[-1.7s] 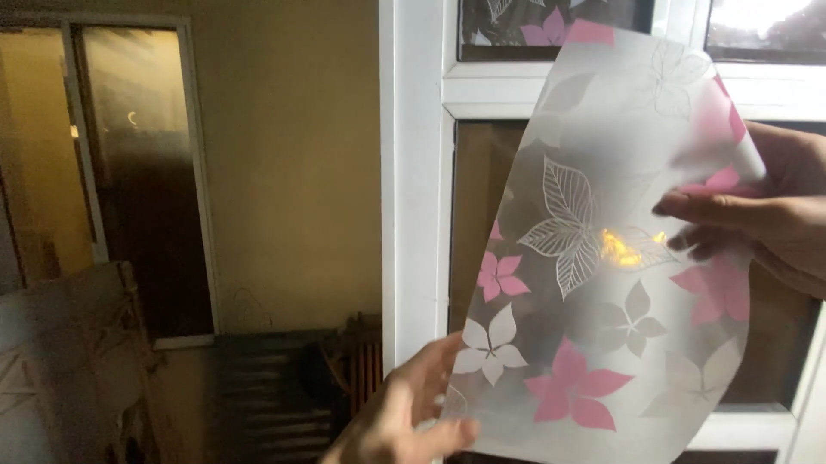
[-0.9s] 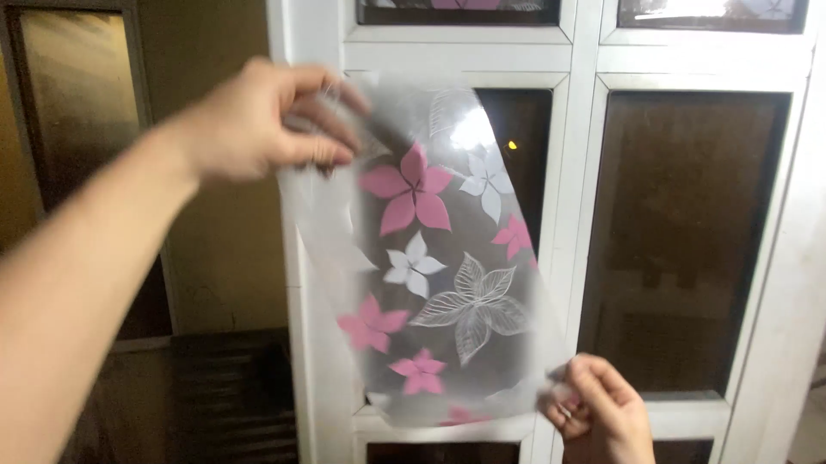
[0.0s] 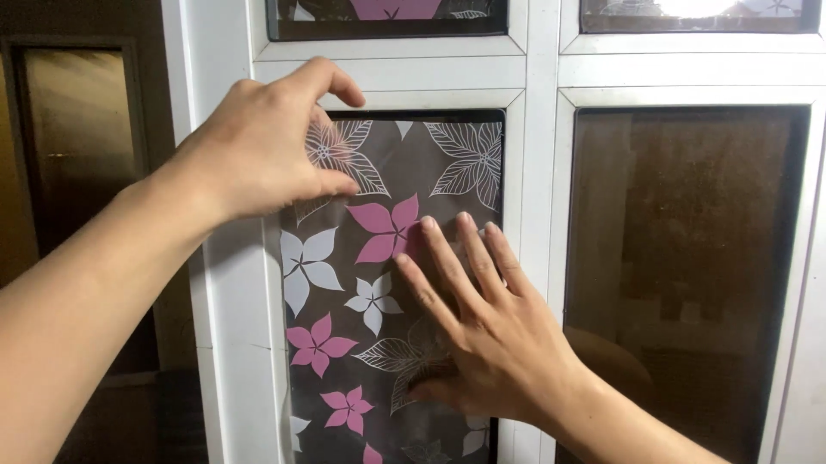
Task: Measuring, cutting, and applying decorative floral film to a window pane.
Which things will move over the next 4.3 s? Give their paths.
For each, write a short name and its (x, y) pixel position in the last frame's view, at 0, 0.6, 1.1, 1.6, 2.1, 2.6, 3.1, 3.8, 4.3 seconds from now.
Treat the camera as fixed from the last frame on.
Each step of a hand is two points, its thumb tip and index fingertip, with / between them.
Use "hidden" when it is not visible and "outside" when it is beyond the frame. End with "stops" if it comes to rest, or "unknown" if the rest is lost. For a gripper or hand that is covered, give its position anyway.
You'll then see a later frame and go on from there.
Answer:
floral window film sheet: (391, 296) (380, 299) (384, 292) (429, 259) (452, 271) (457, 276) (453, 250) (430, 253) (441, 250)
left hand: (347, 190)/(351, 101) (322, 169)/(305, 106) (304, 297)/(204, 204) (344, 326)/(276, 224) (349, 312)/(290, 235) (349, 326)/(290, 229) (340, 306)/(283, 220) (343, 340)/(283, 247) (348, 360)/(290, 264)
right hand: (407, 399)/(400, 254) (413, 384)/(392, 258) (419, 374)/(400, 258) (399, 352)/(369, 266) (371, 357)/(362, 265) (375, 249)/(352, 165) (366, 251)/(367, 213) (386, 328)/(371, 220) (384, 300)/(386, 226)

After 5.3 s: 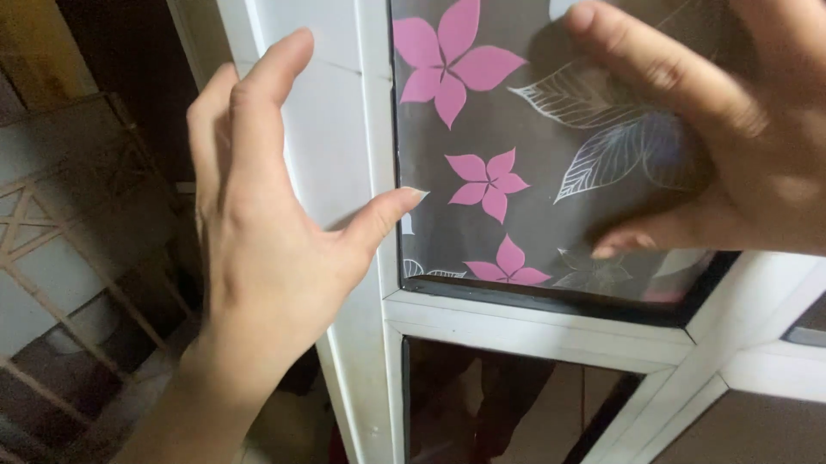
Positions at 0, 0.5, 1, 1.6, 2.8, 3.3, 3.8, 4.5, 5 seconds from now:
floral window film sheet: (594, 52) (573, 133) (603, 65) (562, 21) (527, 59) (609, 14) outside outside outside
left hand: (404, 205)/(296, 48) (395, 214)/(319, 102) (426, 215)/(334, 80) (396, 245)/(323, 135) (370, 271)/(293, 174) (418, 256)/(346, 143) (446, 224)/(366, 112) (439, 229)/(359, 129) (450, 234)/(378, 142)

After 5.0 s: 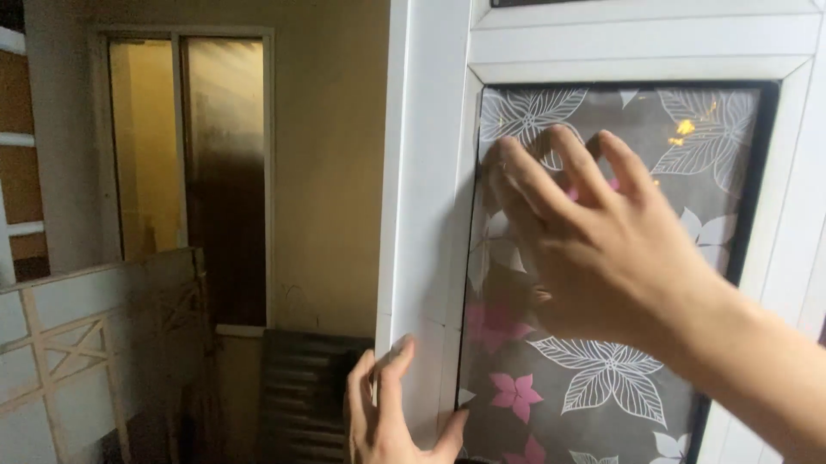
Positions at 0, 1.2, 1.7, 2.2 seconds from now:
floral window film sheet: (604, 284) (557, 248) (578, 204) (598, 164)
left hand: (457, 421)/(411, 349) (436, 356)/(411, 296) (420, 303)/(395, 238) (461, 289)/(455, 212)
right hand: (531, 302)/(498, 172) (503, 266)/(506, 166) unknown

